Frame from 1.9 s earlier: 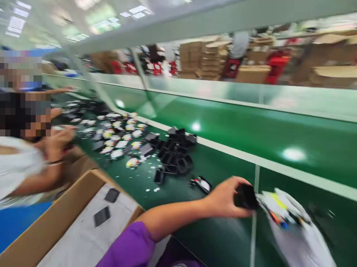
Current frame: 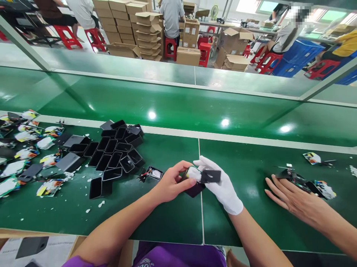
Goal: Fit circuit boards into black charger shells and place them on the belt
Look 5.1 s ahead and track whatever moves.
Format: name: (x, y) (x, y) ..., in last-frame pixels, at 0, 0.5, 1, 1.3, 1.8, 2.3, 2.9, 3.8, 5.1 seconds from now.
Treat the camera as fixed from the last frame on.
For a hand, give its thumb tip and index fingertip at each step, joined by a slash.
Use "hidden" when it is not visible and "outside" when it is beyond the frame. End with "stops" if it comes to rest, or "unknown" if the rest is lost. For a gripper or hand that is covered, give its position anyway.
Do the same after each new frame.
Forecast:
circuit board with attached plug cap: (195, 174) (196, 172) (203, 177) (203, 179) (209, 186) (205, 187) (208, 180) (212, 192) (210, 195)
black charger shell: (192, 187) (189, 174) (191, 177) (191, 177) (193, 182) (193, 184) (193, 179) (197, 191) (198, 192)
left hand: (196, 179)/(195, 174) (193, 177)/(193, 171) (198, 186)/(196, 165) (196, 186)/(197, 166) (198, 191)/(200, 169) (197, 192)/(203, 172) (200, 194)/(199, 170) (199, 198)/(206, 177) (200, 199)/(209, 179)
right hand: (203, 180)/(198, 160) (188, 178)/(193, 161) (205, 169)/(203, 164) (195, 191)/(201, 167) (203, 206)/(210, 172) (196, 204)/(206, 174) (199, 191)/(210, 168) (204, 215)/(212, 179) (199, 217)/(211, 181)

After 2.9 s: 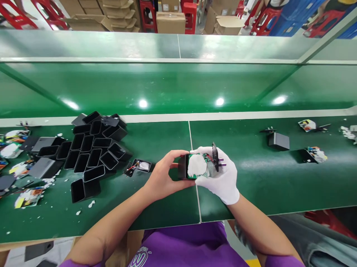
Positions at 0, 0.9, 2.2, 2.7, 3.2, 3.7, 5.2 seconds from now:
circuit board with attached plug cap: (197, 165) (207, 170) (205, 177) (206, 179) (198, 168) (191, 168) hidden
black charger shell: (184, 166) (193, 172) (194, 175) (195, 176) (194, 168) (191, 165) (182, 164)
left hand: (192, 180)/(189, 156) (191, 185)/(196, 163) (192, 186)/(198, 165) (191, 185)/(197, 165) (189, 175)/(192, 159) (185, 167)/(186, 151) (177, 155)/(191, 162)
right hand: (189, 179)/(199, 152) (195, 204)/(202, 164) (189, 206)/(199, 168) (189, 205)/(200, 166) (184, 183)/(184, 150) (183, 175)/(183, 150) (185, 167)/(181, 153)

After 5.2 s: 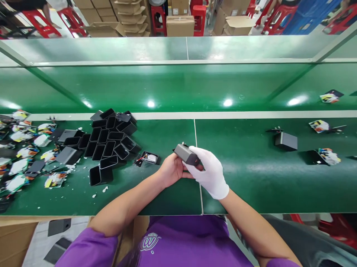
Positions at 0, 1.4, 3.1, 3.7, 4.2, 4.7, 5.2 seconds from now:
circuit board with attached plug cap: hidden (174, 155) (107, 98) stops
black charger shell: (186, 154) (176, 151) (103, 102) stops
black charger with board inside and loose cap: (150, 158) (150, 158) (154, 164) (179, 162) (174, 158) (180, 166) (179, 164)
left hand: (182, 150)/(195, 157) (189, 156)/(184, 140) (194, 181)/(200, 178) (189, 172)/(184, 148) (185, 168)/(177, 149) (185, 172)/(185, 156) (182, 169)/(186, 155)
right hand: (189, 161)/(186, 147) (186, 162)/(188, 145) (158, 165)/(159, 162) (182, 164)/(178, 147) (182, 167)/(176, 146) (180, 155)/(177, 157) (183, 152)/(182, 158)

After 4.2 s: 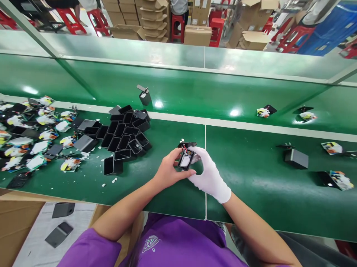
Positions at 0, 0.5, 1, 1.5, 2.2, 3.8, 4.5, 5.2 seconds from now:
black charger with board inside and loose cap: (186, 159) (191, 168) (190, 165) (206, 165) (307, 190) hidden hidden hidden
circuit board with attached plug cap: (71, 165) (71, 165) (71, 165) (71, 165) (71, 165) (71, 165) (72, 165) (167, 171)
black charger shell: (143, 141) (143, 141) (143, 141) (143, 141) (143, 141) (143, 141) (153, 144) (165, 148)
left hand: (194, 171)/(187, 151) (192, 174)/(195, 159) (191, 171)/(196, 158) (206, 170)/(210, 154) (265, 190)/(268, 170) (101, 154)/(107, 148) (78, 166)/(71, 160) (167, 182)/(166, 157)
right hand: (191, 168)/(189, 148) (191, 157)/(188, 159) (196, 154)/(193, 160) (205, 173)/(210, 152) (280, 182)/(300, 176) (220, 178)/(226, 158) (153, 151)/(159, 153) (175, 170)/(156, 156)

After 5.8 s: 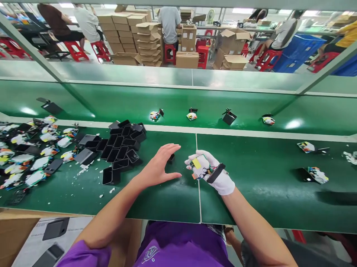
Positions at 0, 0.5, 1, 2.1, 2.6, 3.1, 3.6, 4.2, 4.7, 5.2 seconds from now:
circuit board with attached plug cap: (200, 166) (205, 154) (194, 154) (184, 160) (183, 169) (180, 165) (179, 161) (181, 160) (178, 162) hidden
black charger shell: (171, 158) (166, 156) (174, 165) (178, 168) (176, 172) (177, 174) (170, 161) (171, 161) (170, 165) (163, 215)
left hand: (180, 173)/(181, 147) (173, 159)/(169, 142) (181, 173)/(177, 155) (182, 175)/(184, 159) (183, 179)/(181, 161) (181, 169)/(180, 167) (178, 168)/(180, 166) (178, 166)/(179, 166) (178, 167)/(176, 164) (171, 246)/(171, 236)
right hand: (200, 173)/(195, 153) (213, 158)/(200, 148) (200, 153)/(194, 146) (185, 171)/(187, 154) (186, 180)/(180, 162) (186, 171)/(184, 151) (184, 172)/(182, 162) (194, 164)/(193, 166) (195, 153)/(195, 154) (142, 195)/(138, 184)

